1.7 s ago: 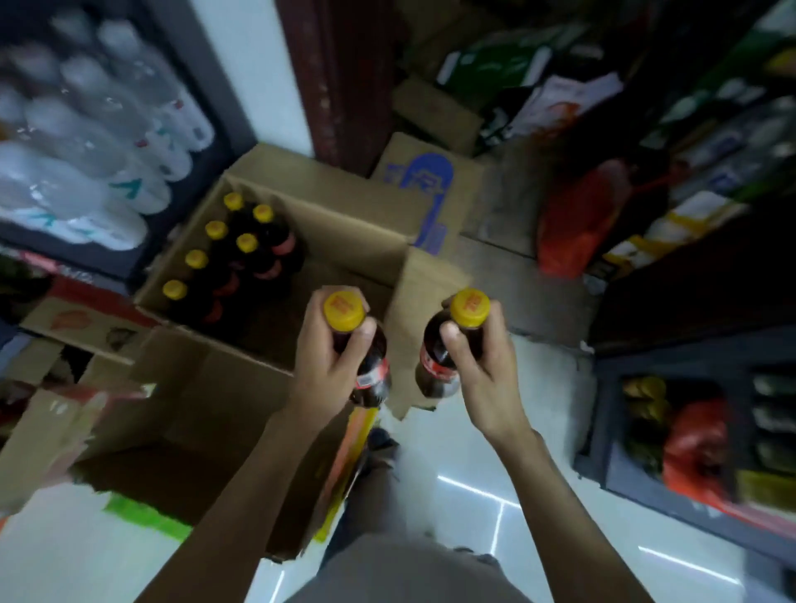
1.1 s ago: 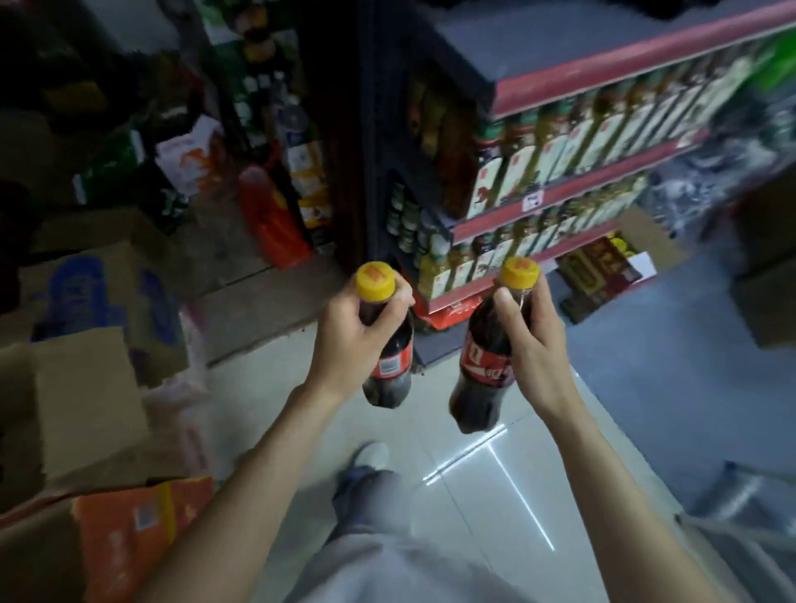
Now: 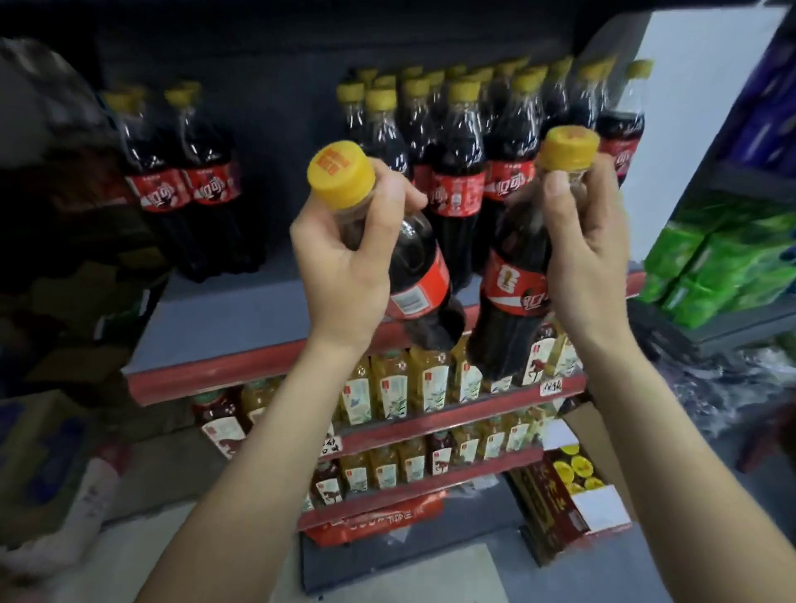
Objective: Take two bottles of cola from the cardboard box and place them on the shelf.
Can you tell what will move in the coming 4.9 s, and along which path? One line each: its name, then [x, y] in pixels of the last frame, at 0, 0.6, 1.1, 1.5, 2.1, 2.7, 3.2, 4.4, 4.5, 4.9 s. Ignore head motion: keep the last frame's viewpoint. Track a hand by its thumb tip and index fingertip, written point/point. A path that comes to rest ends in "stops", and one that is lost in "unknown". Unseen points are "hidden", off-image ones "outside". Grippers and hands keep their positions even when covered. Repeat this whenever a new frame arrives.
yellow-capped cola bottle: [408, 267] [621, 161] [588, 163] [632, 151] hidden hidden hidden hidden hidden hidden
yellow-capped cola bottle: [520, 274] [674, 160] [633, 165] [677, 150] hidden hidden hidden hidden hidden hidden
left hand: [395, 172]/[409, 188] [647, 67]/[619, 81] [605, 108]/[569, 75] [637, 134]/[606, 83] [166, 577]/[169, 556] outside outside outside outside outside
right hand: [552, 172]/[543, 180] [705, 75]/[698, 76] [639, 99]/[644, 89] [656, 143]/[683, 101] [260, 486]/[249, 465] outside outside outside outside outside

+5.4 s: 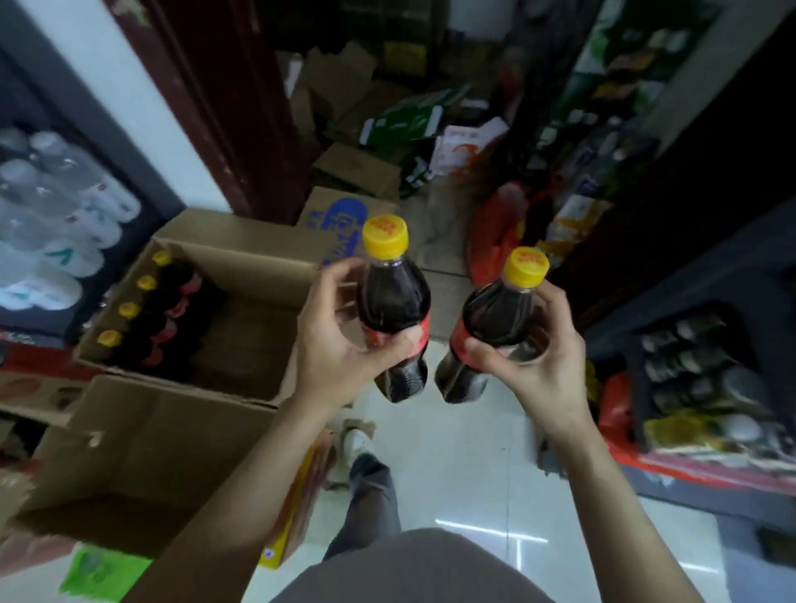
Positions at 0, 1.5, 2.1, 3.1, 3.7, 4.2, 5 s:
yellow-capped cola bottle: [396, 317] outside outside outside outside stops
yellow-capped cola bottle: [488, 329] hidden outside outside stops

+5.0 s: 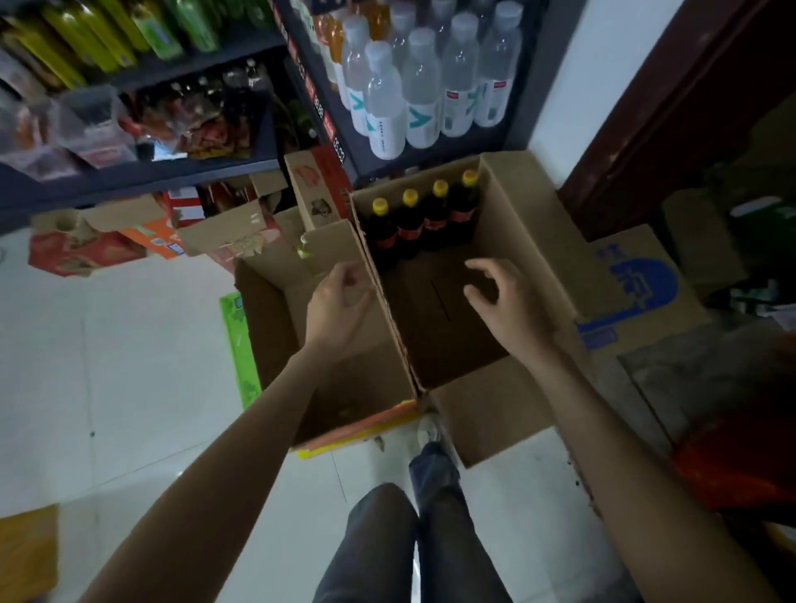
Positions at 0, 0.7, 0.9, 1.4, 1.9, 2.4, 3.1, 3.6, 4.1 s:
yellow-capped cola bottle: [384, 235] [380, 219] [378, 224] [433, 223] [625, 482] hidden hidden hidden hidden
yellow-capped cola bottle: [410, 228] [409, 216] [407, 224] [489, 245] [701, 570] hidden hidden hidden hidden
left hand: [372, 290]/[364, 272] [390, 225]/[371, 203] [388, 223]/[372, 204] [438, 212]/[444, 180] [691, 485]/[705, 469] unknown
right hand: [466, 285]/[466, 263] [401, 232]/[416, 198] [398, 238]/[414, 207] [465, 251]/[514, 223] [670, 537]/[792, 541] unknown

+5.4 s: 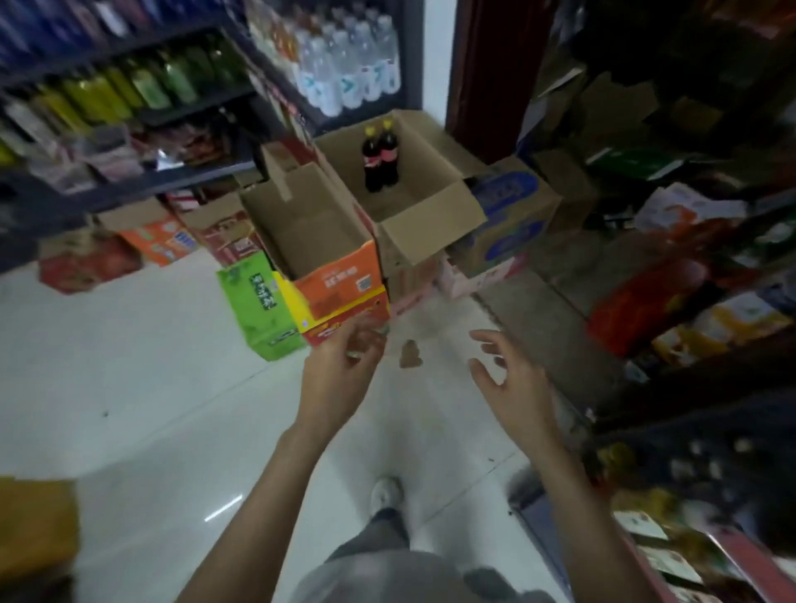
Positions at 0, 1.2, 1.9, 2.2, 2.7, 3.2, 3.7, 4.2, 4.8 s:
yellow-capped cola bottle: [372, 159] [368, 159] [364, 154] [370, 136] [426, 179] [555, 256] outside hidden hidden
yellow-capped cola bottle: [388, 153] [386, 150] [392, 153] [416, 140] [483, 206] [629, 316] hidden hidden hidden
left hand: [382, 339]/[384, 331] [368, 155]/[352, 143] [372, 148]/[354, 133] [377, 124]/[363, 107] [439, 171]/[430, 138] [574, 248]/[594, 184] outside unknown
right hand: [472, 361]/[470, 335] [385, 154]/[394, 129] [379, 149]/[393, 132] [397, 135]/[418, 111] [460, 199]/[494, 166] [608, 288]/[692, 274] unknown

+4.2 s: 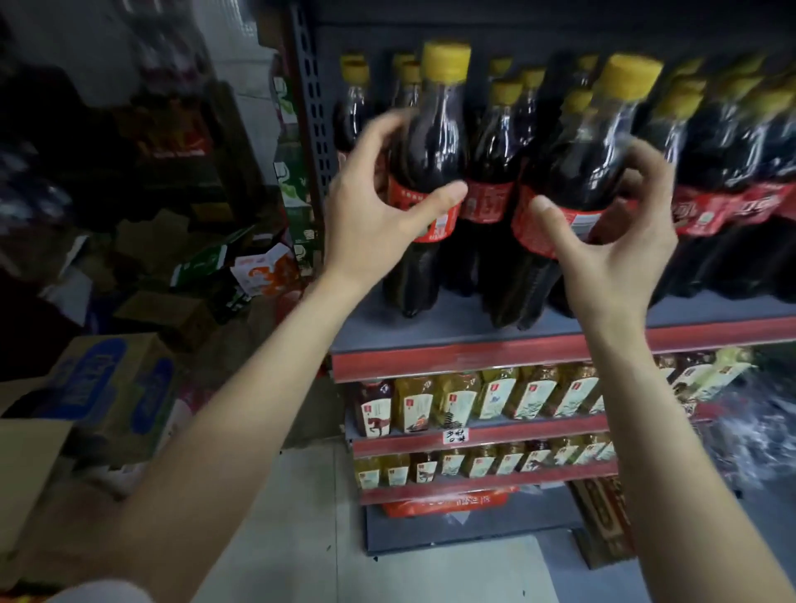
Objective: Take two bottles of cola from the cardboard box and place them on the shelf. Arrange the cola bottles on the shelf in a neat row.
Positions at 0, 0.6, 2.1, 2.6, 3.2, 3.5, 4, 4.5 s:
yellow-capped cola bottle: [408, 124] [408, 124] [477, 189] [385, 200] [358, 186] stops
yellow-capped cola bottle: [424, 193] [509, 220] [511, 221] [519, 223] [519, 223] [513, 221] [463, 209] [421, 188]
yellow-capped cola bottle: [562, 211] [612, 223] [598, 222] stops
left hand: [460, 180]/[411, 123] [552, 206]/[505, 155] [479, 227]/[452, 147] [407, 223]/[355, 150] [366, 227]/[329, 149] [362, 231]/[320, 165] [372, 255]/[329, 187] [374, 256]/[331, 188]
right hand: [543, 191]/[610, 149] [597, 205]/[661, 165] [474, 248]/[545, 178] [404, 270]/[422, 200] [362, 243]/[394, 180] [481, 264]/[514, 233] [438, 272]/[500, 197] [409, 248]/[455, 165]

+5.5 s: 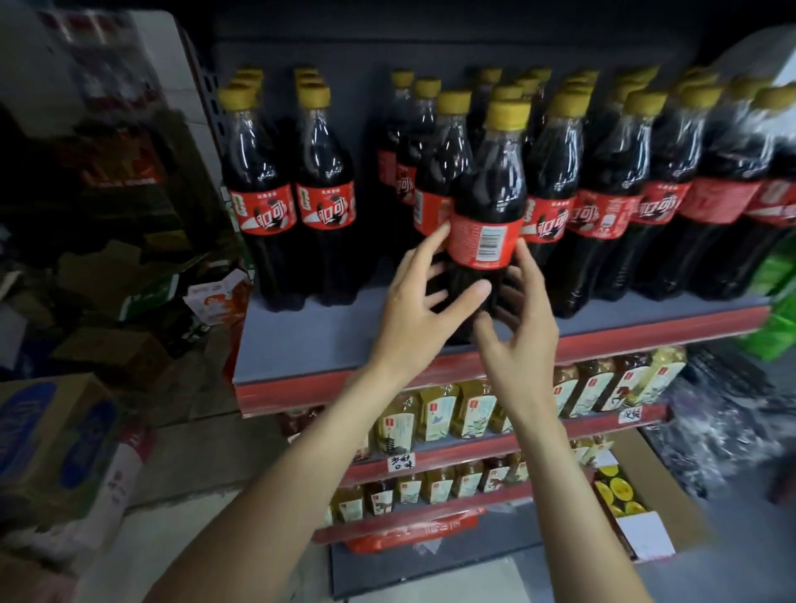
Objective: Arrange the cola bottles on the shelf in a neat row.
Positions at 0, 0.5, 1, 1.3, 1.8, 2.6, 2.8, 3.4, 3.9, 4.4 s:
yellow-capped cola bottle: [439, 199] [439, 199] [439, 199] [439, 199] [440, 209] [334, 228] [336, 227] [319, 230] stops
yellow-capped cola bottle: [485, 236] [306, 243] [249, 244] [253, 236] [259, 234] [262, 236] [263, 235] [251, 237] stops
yellow-capped cola bottle: [546, 216] [546, 216] [546, 216] [546, 216] [546, 216] [546, 216] [546, 216] [546, 216] [566, 211] [529, 215]
yellow-capped cola bottle: [486, 196] [486, 196] [486, 196] [486, 196] [486, 196] [486, 196] [486, 196] [486, 196] [480, 209] [439, 223]
left hand: [486, 286]/[451, 222] [320, 262]/[289, 226] [282, 273]/[225, 216] [284, 263]/[225, 210] [300, 274]/[204, 227] [290, 283]/[212, 225] [289, 286]/[215, 228] [479, 254]/[447, 194] [484, 247]/[442, 176] [449, 262]/[389, 205]
right hand: [479, 309]/[519, 241] [306, 307]/[339, 234] [245, 299]/[296, 222] [270, 309]/[301, 232] [421, 266]/[469, 215] [308, 294]/[363, 261] [308, 294]/[362, 259] [514, 266]/[576, 219] [506, 266]/[593, 201] [482, 269]/[557, 202]

